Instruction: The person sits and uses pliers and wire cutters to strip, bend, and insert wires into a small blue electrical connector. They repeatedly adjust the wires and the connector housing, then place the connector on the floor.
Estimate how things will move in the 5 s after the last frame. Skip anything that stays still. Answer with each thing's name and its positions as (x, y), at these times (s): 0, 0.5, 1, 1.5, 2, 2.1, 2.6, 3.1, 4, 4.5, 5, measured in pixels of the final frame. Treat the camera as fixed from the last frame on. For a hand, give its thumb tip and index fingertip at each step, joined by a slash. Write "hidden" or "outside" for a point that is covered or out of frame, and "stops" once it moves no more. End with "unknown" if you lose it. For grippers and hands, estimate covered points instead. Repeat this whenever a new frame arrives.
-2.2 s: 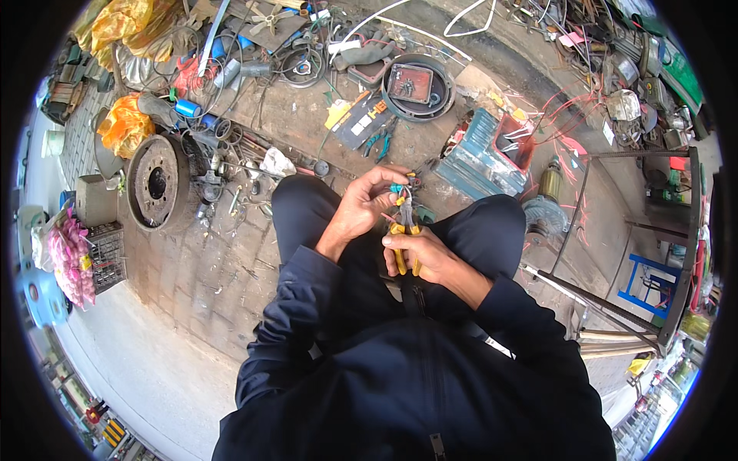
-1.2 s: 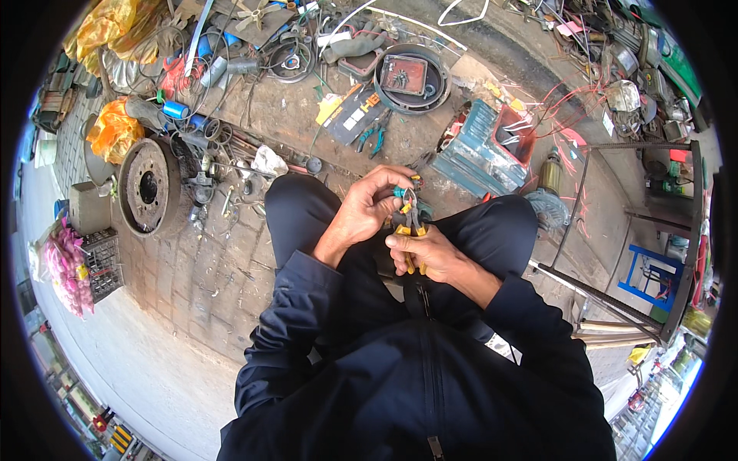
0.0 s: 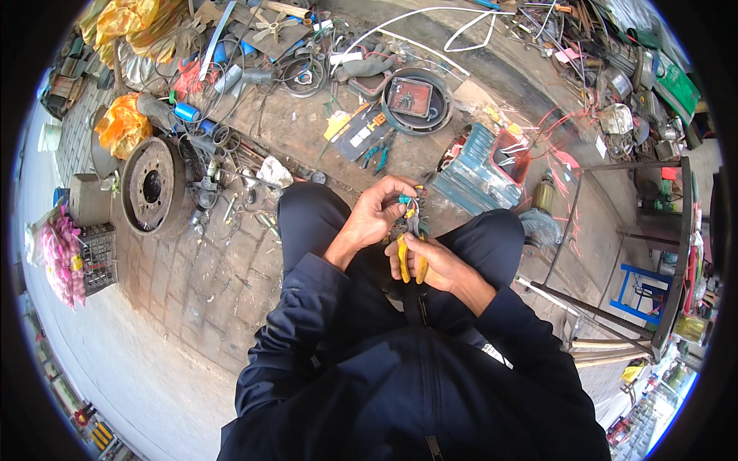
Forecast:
teal terminal block with wire stubs: (407, 199) (405, 202) (377, 184) (358, 178) (375, 166) (378, 169) (395, 170) (394, 171) (379, 166) (391, 169) (389, 172)
yellow-handled wire cutters: (412, 245) (415, 243) (424, 220) (407, 176) (429, 197) (429, 215) (438, 200) (433, 200) (415, 231) stops
left hand: (408, 207)/(415, 195) (402, 211)/(412, 197) (376, 187)/(375, 173) (355, 181)/(351, 168) (369, 170)/(366, 153) (372, 172)/(370, 152) (394, 183)/(393, 147) (398, 190)/(386, 155) (369, 174)/(367, 147) (383, 180)/(382, 147) (386, 183)/(383, 149)
right hand: (408, 234)/(390, 252) (397, 245)/(400, 259) (419, 205)/(407, 230) (404, 163)/(401, 171) (418, 194)/(412, 193) (417, 212)/(408, 211) (413, 195)/(421, 193) (407, 195)/(415, 189) (402, 232)/(407, 238) (417, 237)/(408, 243) (412, 232)/(404, 241)

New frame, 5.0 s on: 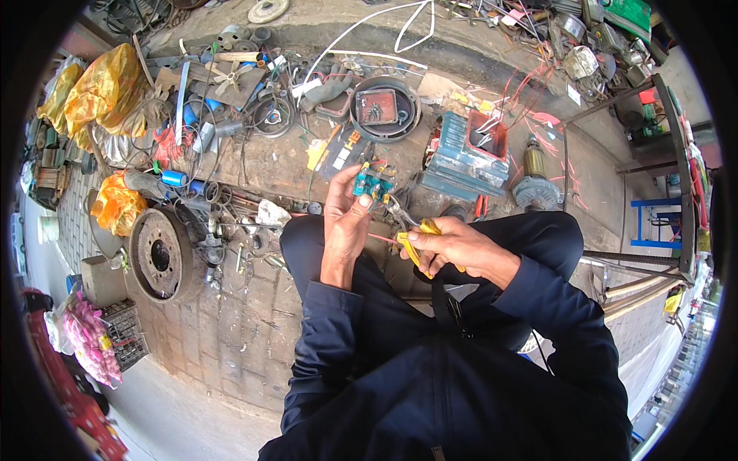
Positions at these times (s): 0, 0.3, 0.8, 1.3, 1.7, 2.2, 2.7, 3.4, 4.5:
teal terminal block with wire stubs: (371, 186) (375, 187) (382, 190) (389, 191) (383, 199) (378, 201) (370, 187) (376, 182) (383, 183)
yellow-handled wire cutters: (417, 235) (416, 237) (418, 242) (414, 247) (405, 249) (406, 248) (412, 238) (407, 231) (405, 233)
left hand: (371, 197)/(360, 166) (375, 198)/(365, 168) (383, 201)/(374, 171) (392, 205)/(386, 173) (365, 179)/(386, 174) (364, 181)/(381, 177) (351, 172)/(368, 166) (358, 168)/(375, 159) (370, 171)/(387, 162)
right hand: (410, 235)/(405, 246) (404, 236)/(401, 249) (408, 237)/(403, 253) (398, 261)/(401, 266) (389, 262)/(398, 262) (394, 261)/(405, 265) (397, 238)/(398, 249) (396, 231)/(398, 245) (393, 222)/(391, 241)

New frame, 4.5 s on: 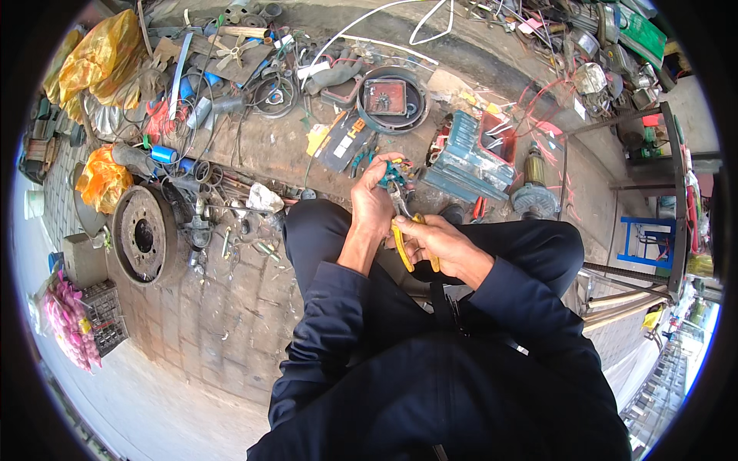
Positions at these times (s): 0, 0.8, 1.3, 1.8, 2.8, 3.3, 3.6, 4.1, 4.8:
teal terminal block with wire stubs: (392, 176) (394, 177) (398, 183) (399, 190) (332, 176) (321, 163) (321, 160) (317, 155) (366, 150)
yellow-handled wire cutters: (409, 229) (408, 231) (409, 232) (407, 229) (393, 255) (383, 259) (385, 258) stops
left hand: (381, 162)/(398, 155) (381, 162)/(397, 156) (384, 165)/(400, 160) (389, 173)/(406, 168) (308, 162)/(325, 149) (300, 145)/(317, 135) (296, 144)/(316, 132) (295, 139)/(312, 128) (349, 127)/(370, 124)
right hand: (398, 218)/(394, 237) (395, 220)/(391, 239) (393, 243)/(394, 248) (392, 247)/(401, 250) (397, 263)/(403, 254) (385, 268)/(389, 262) (383, 260)/(387, 258) (390, 242)/(393, 237) (404, 154)/(400, 145)

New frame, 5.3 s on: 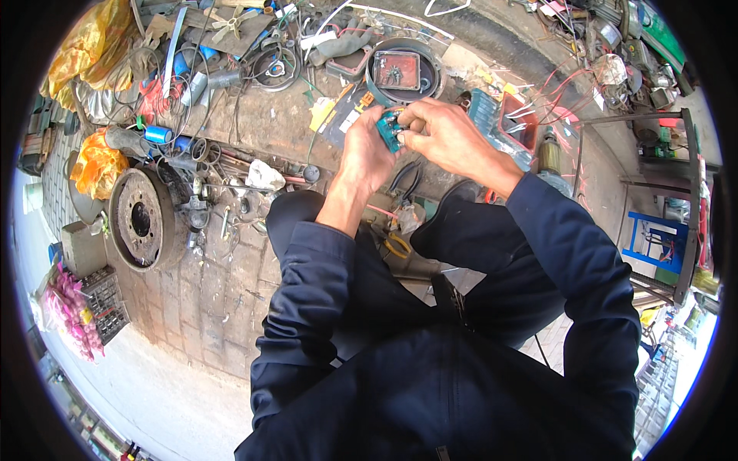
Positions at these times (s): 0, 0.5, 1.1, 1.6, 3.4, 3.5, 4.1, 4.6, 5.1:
teal terminal block with wire stubs: (389, 131) (379, 128) (388, 123) (390, 118) (386, 115) (382, 116) (343, 114) (363, 103) (391, 105)
left hand: (377, 106)/(399, 107) (363, 105)/(386, 100) (372, 100)/(388, 98) (372, 103)/(386, 100) (369, 101)/(385, 100) (361, 101)/(377, 99) (318, 104)/(338, 97) (337, 95)/(354, 91) (369, 89)/(384, 86)
right hand: (406, 136)/(408, 124) (391, 130)/(395, 126) (399, 115)/(399, 112) (403, 118)/(401, 112) (405, 110)/(405, 108) (409, 105)/(411, 104) (405, 142)/(412, 141) (410, 91)/(411, 98) (411, 116)/(412, 112)

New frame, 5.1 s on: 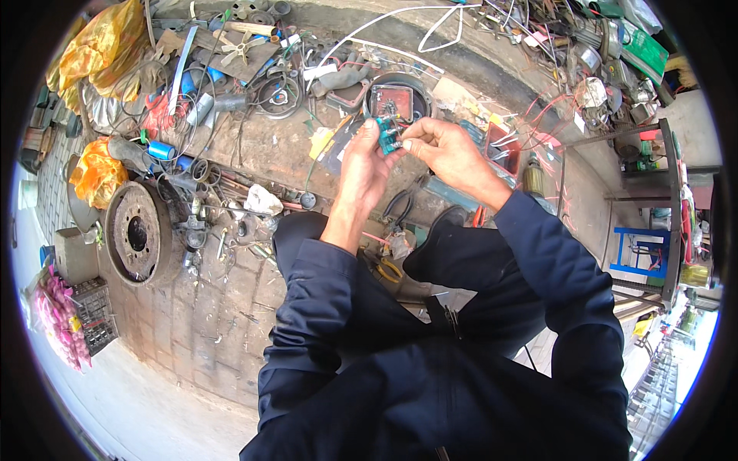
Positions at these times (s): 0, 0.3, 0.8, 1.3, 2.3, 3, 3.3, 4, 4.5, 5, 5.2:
teal terminal block with wire stubs: (389, 136) (385, 136) (379, 137) (373, 145) (384, 138) (388, 141) (389, 143) (358, 141) (360, 144) (369, 143) (370, 145)
black-handled pliers: (401, 203) (401, 203) (401, 203) (401, 203) (401, 203) (401, 203) (401, 203) (407, 198) (409, 202) (422, 216) (408, 213)
left hand: (370, 121)/(383, 118) (365, 121)/(382, 120) (354, 119)/(374, 118) (355, 128)/(373, 127) (364, 121)/(376, 117) (371, 118)/(382, 118) (371, 119)/(388, 119) (330, 125)/(346, 122) (336, 126)/(348, 123) (353, 117)/(374, 121) (352, 117)/(379, 124)
right hand: (407, 146)/(407, 142) (404, 143)/(406, 146) (396, 146)/(395, 153) (390, 154)/(385, 165) (419, 136)/(420, 142) (403, 141)/(408, 144) (402, 144)/(407, 145) (391, 207)/(420, 206) (400, 197)/(406, 209) (427, 232)/(415, 242) (413, 236)/(399, 242)

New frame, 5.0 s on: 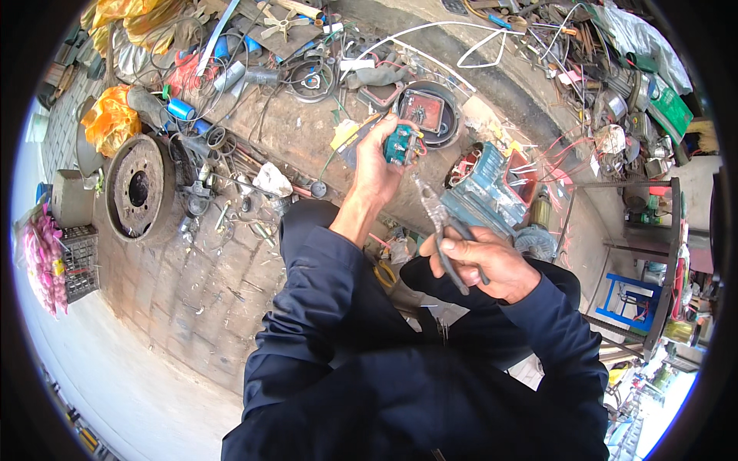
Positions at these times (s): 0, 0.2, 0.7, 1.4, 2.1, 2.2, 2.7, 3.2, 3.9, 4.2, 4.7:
teal terminal block with wire stubs: (400, 144) (401, 146) (413, 157) (424, 165) (424, 180) (422, 182) (416, 170) (420, 167) (426, 172) (428, 180) (424, 174)
black-handled pliers: (442, 226) (427, 218) (430, 218) (432, 223) (438, 226) (437, 226) (435, 230) (432, 222) (427, 225) (435, 233) (438, 219)
left hand: (390, 115)/(409, 124) (390, 115)/(414, 128) (411, 126)/(430, 139) (429, 141)/(436, 152) (434, 151)/(426, 168) (431, 154)/(421, 167) (423, 138)/(429, 155) (427, 138)/(439, 153) (432, 145)/(444, 159) (441, 157)/(443, 166) (433, 154)/(426, 158)
right hand: (444, 242)/(428, 249) (429, 243)/(412, 247) (432, 236)/(416, 241) (431, 246)/(417, 247) (438, 244)/(437, 237) (440, 244)/(439, 236) (438, 246)/(420, 247) (445, 237)/(415, 246) (437, 248)/(421, 255) (429, 258)/(424, 254) (453, 240)/(460, 224)

